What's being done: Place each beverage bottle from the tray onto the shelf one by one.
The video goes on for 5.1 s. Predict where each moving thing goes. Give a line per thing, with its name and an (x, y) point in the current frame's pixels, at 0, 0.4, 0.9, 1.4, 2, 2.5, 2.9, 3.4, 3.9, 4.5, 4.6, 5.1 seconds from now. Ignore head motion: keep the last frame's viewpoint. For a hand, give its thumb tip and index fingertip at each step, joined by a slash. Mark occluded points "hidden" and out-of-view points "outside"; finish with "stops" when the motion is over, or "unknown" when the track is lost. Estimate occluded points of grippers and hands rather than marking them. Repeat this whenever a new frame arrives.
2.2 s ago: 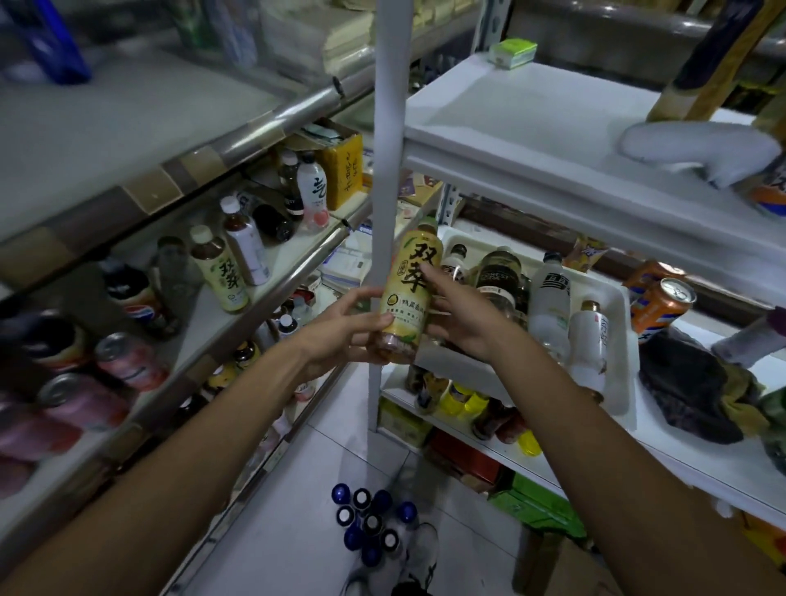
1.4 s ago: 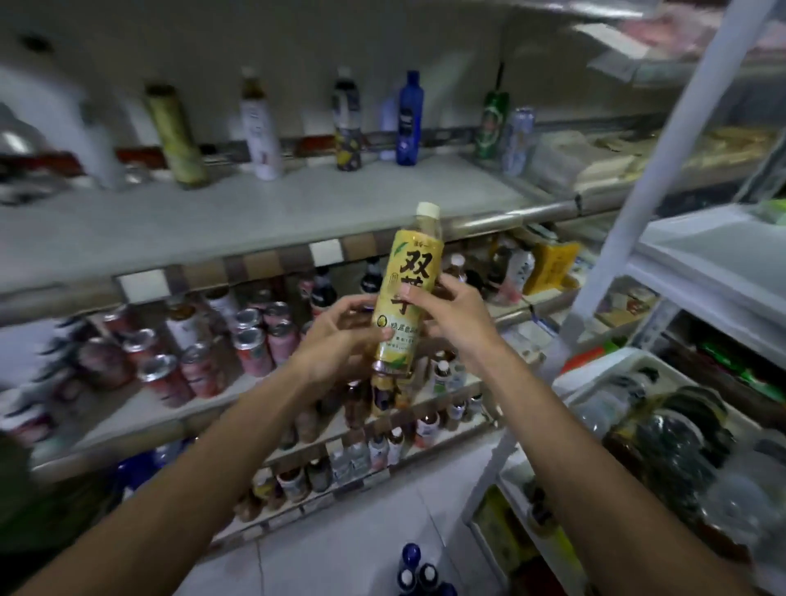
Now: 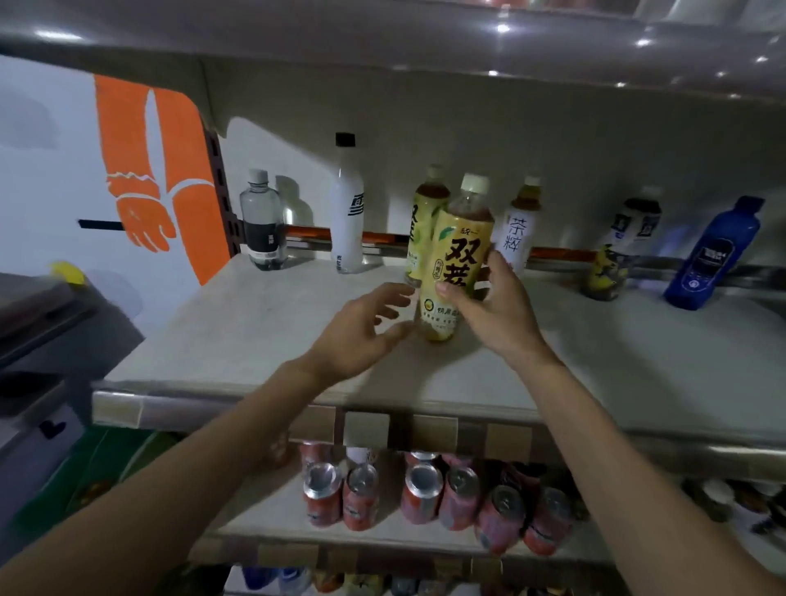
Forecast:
yellow-label lemon tea bottle: (454, 261) (433, 249) (430, 239) stops
left hand: (413, 323)/(416, 292) (423, 300)/(412, 276) (415, 298)/(413, 273) (412, 311)/(419, 277) (515, 368)/(533, 326) outside outside outside outside outside outside outside
right hand: (436, 281)/(461, 255) (419, 273)/(443, 253) (415, 274)/(437, 261) (416, 280)/(432, 268) (572, 381)/(584, 338) outside unknown

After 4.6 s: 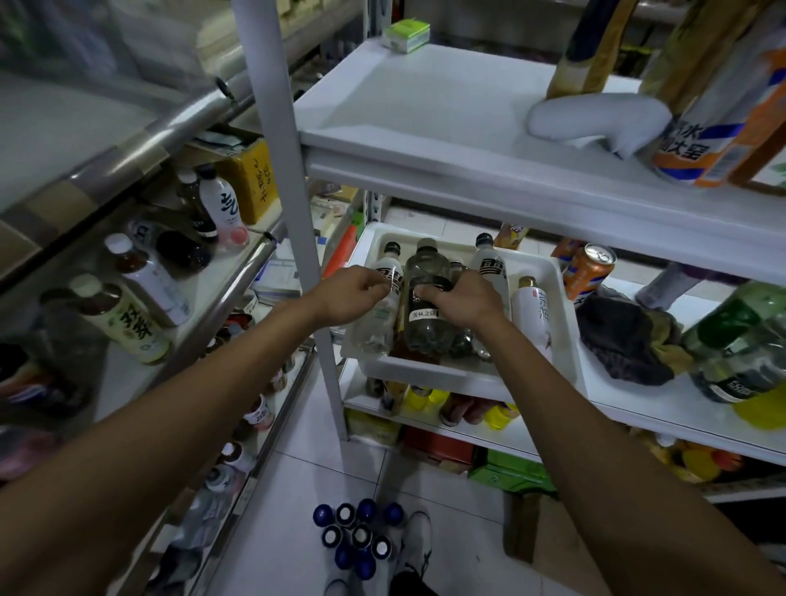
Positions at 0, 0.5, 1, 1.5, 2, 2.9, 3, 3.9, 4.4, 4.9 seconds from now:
clear Forest Soda bottle with black label: (426, 299) (358, 280) (194, 339) outside hidden hidden hidden hidden hidden hidden
left hand: (388, 284)/(390, 284) (362, 315)/(350, 284) (226, 374)/(208, 339) outside unknown
right hand: (413, 284)/(437, 292) (351, 276)/(378, 263) (203, 351)/(226, 312) outside unknown

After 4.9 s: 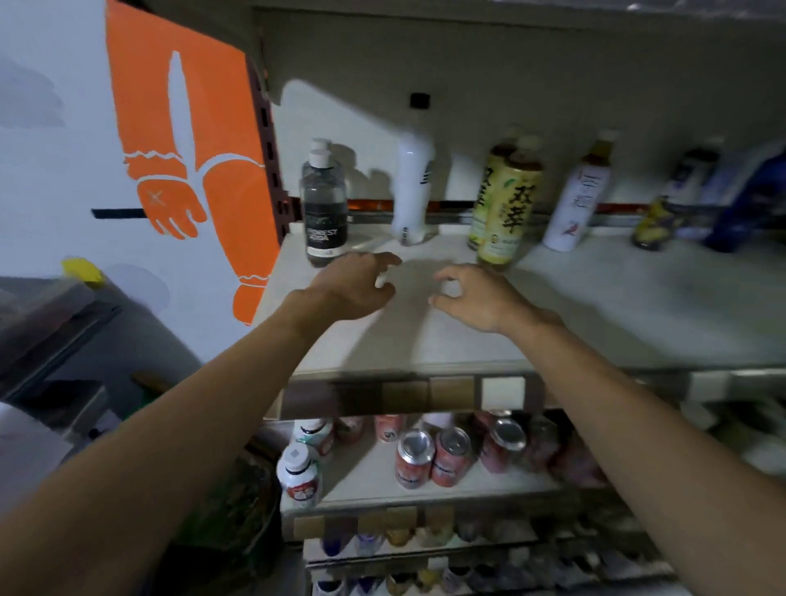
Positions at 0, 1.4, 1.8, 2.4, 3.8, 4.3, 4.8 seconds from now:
left hand: (397, 287)/(405, 260) outside outside outside outside outside outside
right hand: (433, 300)/(438, 278) outside outside outside outside outside outside

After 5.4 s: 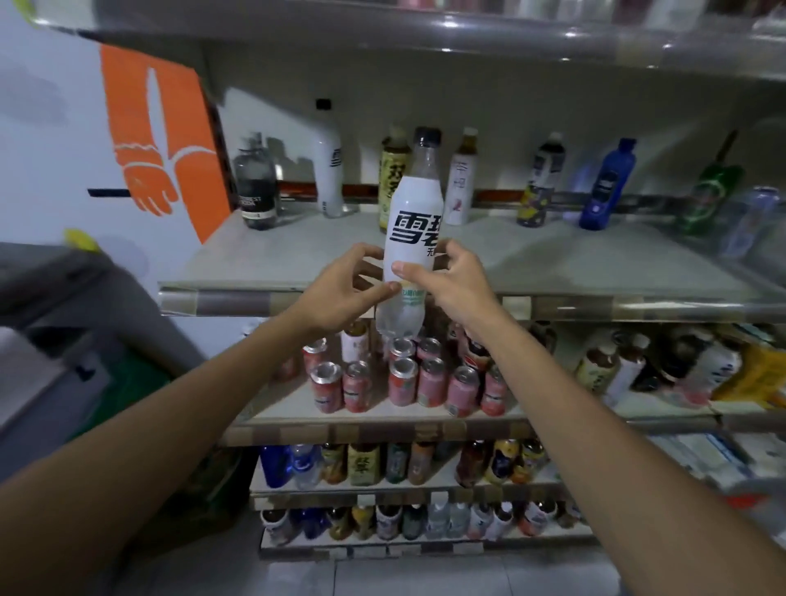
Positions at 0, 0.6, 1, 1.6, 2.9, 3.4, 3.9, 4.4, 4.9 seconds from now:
white Sprite bottle with black cap: (411, 236) (323, 187) (322, 176) (327, 163) (327, 169) stops
left hand: (393, 283)/(385, 259) (295, 246)/(307, 241) (319, 235)/(312, 227) (325, 215)/(316, 213) (414, 269)/(427, 255) (596, 404)/(615, 400) outside outside outside
right hand: (389, 265)/(412, 249) (309, 221)/(337, 205) (311, 207)/(331, 193) (316, 197)/(338, 189) (437, 282)/(447, 269) (616, 424)/(639, 418) outside outside outside

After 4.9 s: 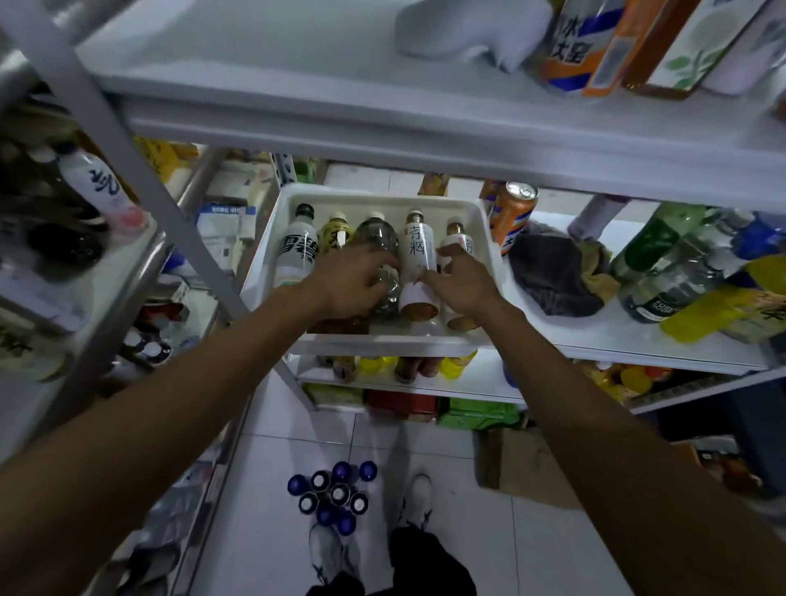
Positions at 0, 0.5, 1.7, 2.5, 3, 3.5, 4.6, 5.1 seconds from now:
white-label tea bottle with red bird: (418, 267) (418, 265) (296, 288) outside hidden hidden hidden hidden
left hand: (389, 282)/(396, 261) (381, 278)/(392, 258) (299, 351)/(295, 330) outside unknown
right hand: (418, 270)/(438, 253) (402, 268)/(425, 270) (286, 308)/(308, 293) outside unknown

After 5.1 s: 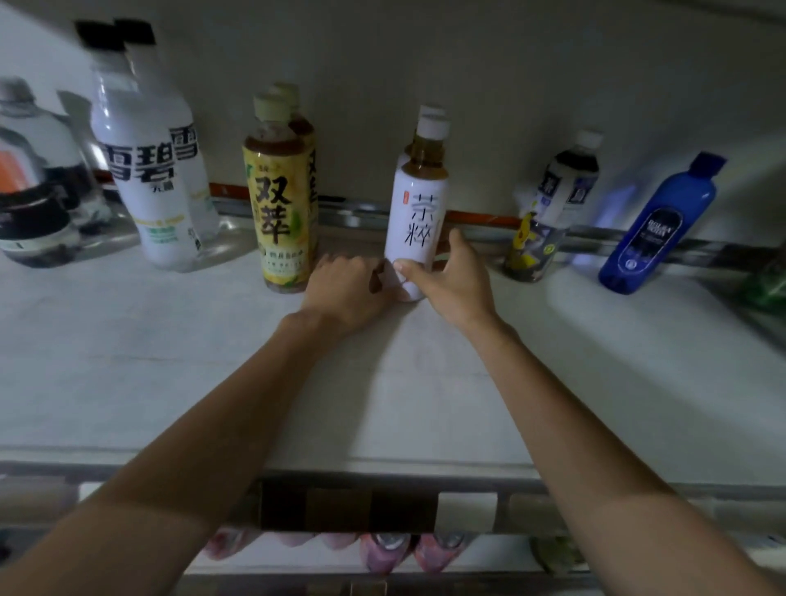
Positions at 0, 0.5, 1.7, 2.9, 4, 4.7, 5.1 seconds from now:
left hand: (409, 287)/(379, 284) (400, 284)/(380, 274) outside unknown
right hand: (397, 263)/(432, 248) (397, 263)/(429, 255) outside unknown

